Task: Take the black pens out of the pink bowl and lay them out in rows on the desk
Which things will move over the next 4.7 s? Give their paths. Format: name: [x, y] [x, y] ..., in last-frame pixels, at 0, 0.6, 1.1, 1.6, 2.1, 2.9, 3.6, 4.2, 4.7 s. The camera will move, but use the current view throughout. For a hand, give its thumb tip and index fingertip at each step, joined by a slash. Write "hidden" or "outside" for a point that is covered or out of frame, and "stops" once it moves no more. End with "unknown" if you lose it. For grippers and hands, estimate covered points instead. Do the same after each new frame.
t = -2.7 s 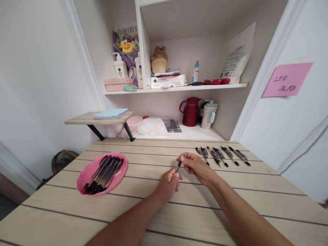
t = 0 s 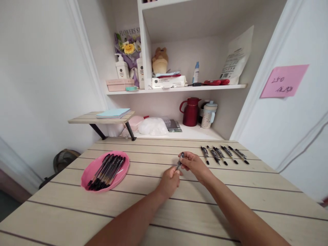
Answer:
black gel pen: [177, 169] [115, 153] [105, 165] hidden hidden hidden hidden hidden hidden
black gel pen: [205, 155] [205, 155] [205, 155] [205, 153] [173, 160] [182, 161] [185, 163] stops
clear pen cap with black clip: [181, 159] [118, 146] hidden hidden hidden hidden hidden hidden hidden
left hand: [179, 171]/[181, 176] [117, 159]/[115, 163] [112, 166]/[110, 168] [187, 171]/[187, 173] [177, 159]/[178, 163] [183, 163]/[186, 168] [186, 167]/[189, 173] stops
right hand: [179, 158]/[179, 157] [187, 178]/[188, 181] [187, 178]/[187, 180] [205, 160]/[207, 160] [186, 168]/[187, 172] [201, 153]/[199, 153] [190, 148]/[190, 147] [189, 150]/[189, 149] [188, 151]/[188, 149]

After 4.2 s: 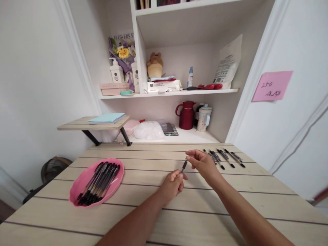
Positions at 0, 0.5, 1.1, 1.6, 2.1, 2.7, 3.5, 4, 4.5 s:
clear pen cap with black clip: [202, 154] [202, 154] [202, 154] [202, 154] [202, 154] [202, 154] [194, 155] [190, 155] [191, 154]
left hand: [184, 174]/[186, 180] [184, 175]/[187, 181] [183, 174]/[186, 180] [183, 174]/[186, 180] [184, 175]/[186, 181] [183, 175]/[186, 181] [178, 170]/[182, 178] [180, 172]/[183, 180] [183, 174]/[186, 183]
right hand: [186, 157]/[186, 155] [185, 158]/[185, 155] [186, 161]/[185, 161] [186, 161]/[187, 162] [186, 161]/[185, 160] [186, 161]/[185, 161] [199, 154]/[199, 152] [190, 157]/[191, 160] [190, 153]/[189, 152]

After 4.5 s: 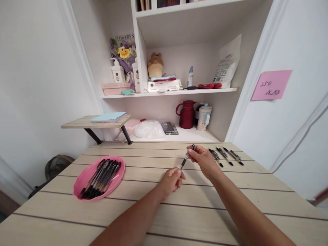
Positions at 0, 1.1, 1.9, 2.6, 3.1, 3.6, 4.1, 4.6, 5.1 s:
black gel pen: [181, 169] [176, 163] [102, 173] hidden hidden hidden hidden hidden hidden
black gel pen: hidden [210, 159] [210, 159] [210, 159] [210, 159] [210, 157] [173, 167] [171, 166] [168, 166]
clear pen cap with black clip: [190, 151] [180, 154] hidden hidden hidden hidden hidden hidden hidden
left hand: [181, 170]/[184, 179] [178, 167]/[180, 169] [102, 179]/[102, 181] [107, 178]/[108, 178] [169, 184]/[171, 185] [197, 185]/[197, 186] [178, 165]/[179, 166] [174, 164]/[175, 166] [172, 164]/[172, 163]
right hand: [189, 150]/[187, 149] [184, 155]/[182, 158] [188, 194]/[188, 196] [188, 191]/[188, 195] [191, 186]/[191, 192] [212, 164]/[213, 167] [186, 175]/[190, 182] [218, 162]/[214, 160] [191, 162]/[193, 161]

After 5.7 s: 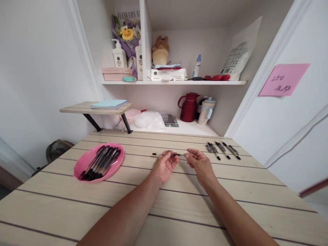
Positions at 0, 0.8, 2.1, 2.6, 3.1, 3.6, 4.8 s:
black gel pen: [167, 154] [169, 156] [170, 157] [170, 156] [170, 157] [170, 156] [178, 165]
left hand: [171, 153]/[171, 153] [176, 156]/[176, 154] [177, 157]/[177, 155] [177, 157]/[176, 156] [176, 157]/[176, 155] [177, 157]/[176, 155] [181, 162]/[183, 159]
right hand: [186, 155]/[188, 151] [186, 156]/[188, 151] [186, 157]/[186, 162] [186, 158]/[186, 162] [185, 159]/[185, 160] [187, 157]/[187, 164] [206, 149]/[205, 147]

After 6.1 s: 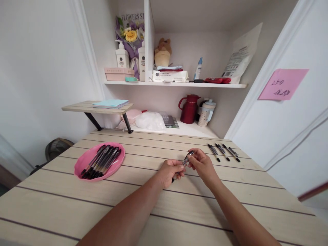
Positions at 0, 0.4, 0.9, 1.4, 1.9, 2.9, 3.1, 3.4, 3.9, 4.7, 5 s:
black gel pen: [180, 169] [180, 170] [172, 158] [105, 148] [99, 155] hidden hidden hidden hidden hidden hidden
black gel pen: [214, 153] [214, 153] [214, 153] [214, 153] [214, 153] [176, 156] [174, 160] [176, 160] [182, 162] [190, 167] [191, 167]
clear pen cap with black clip: [189, 156] [188, 158] [177, 147] [111, 141] hidden hidden hidden hidden hidden hidden hidden
left hand: [186, 167]/[186, 168] [186, 169]/[185, 168] [176, 158]/[176, 156] [108, 149]/[107, 149] [102, 152]/[103, 152] [178, 154]/[180, 157] [176, 155]/[177, 160] [179, 156]/[180, 161] [186, 162]/[188, 170] [192, 171]/[193, 180] [194, 172]/[194, 180]
right hand: [188, 156]/[189, 153] [187, 157]/[188, 154] [187, 163]/[188, 168] [187, 166]/[187, 169] [186, 166]/[186, 169] [185, 166]/[185, 169] [197, 156]/[198, 158] [217, 153]/[219, 148] [215, 152]/[220, 149] [205, 151]/[203, 149] [204, 152]/[201, 152]

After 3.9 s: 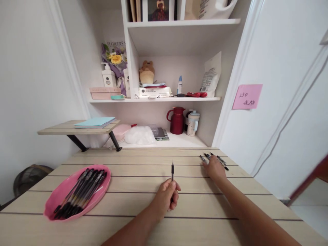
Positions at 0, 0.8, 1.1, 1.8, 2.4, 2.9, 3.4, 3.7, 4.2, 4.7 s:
black gel pen: [172, 180] [181, 185] [182, 186] [183, 187] [183, 188] [183, 188] [182, 187] [180, 186] [178, 182] [177, 181]
left hand: [175, 181]/[178, 189] [182, 191]/[185, 200] [184, 192]/[186, 201] [185, 193]/[187, 202] [186, 194]/[187, 202] [185, 194]/[187, 202] [184, 193]/[186, 201] [183, 190]/[185, 198] [181, 187]/[183, 195] [180, 185]/[182, 193]
right hand: [205, 164]/[209, 160] [192, 167]/[190, 165] [190, 169]/[189, 169] [188, 175]/[188, 175] [189, 176]/[190, 177] [189, 176]/[186, 173] [187, 176]/[186, 174] [183, 172]/[185, 173] [181, 168]/[178, 169] [178, 166]/[179, 169]

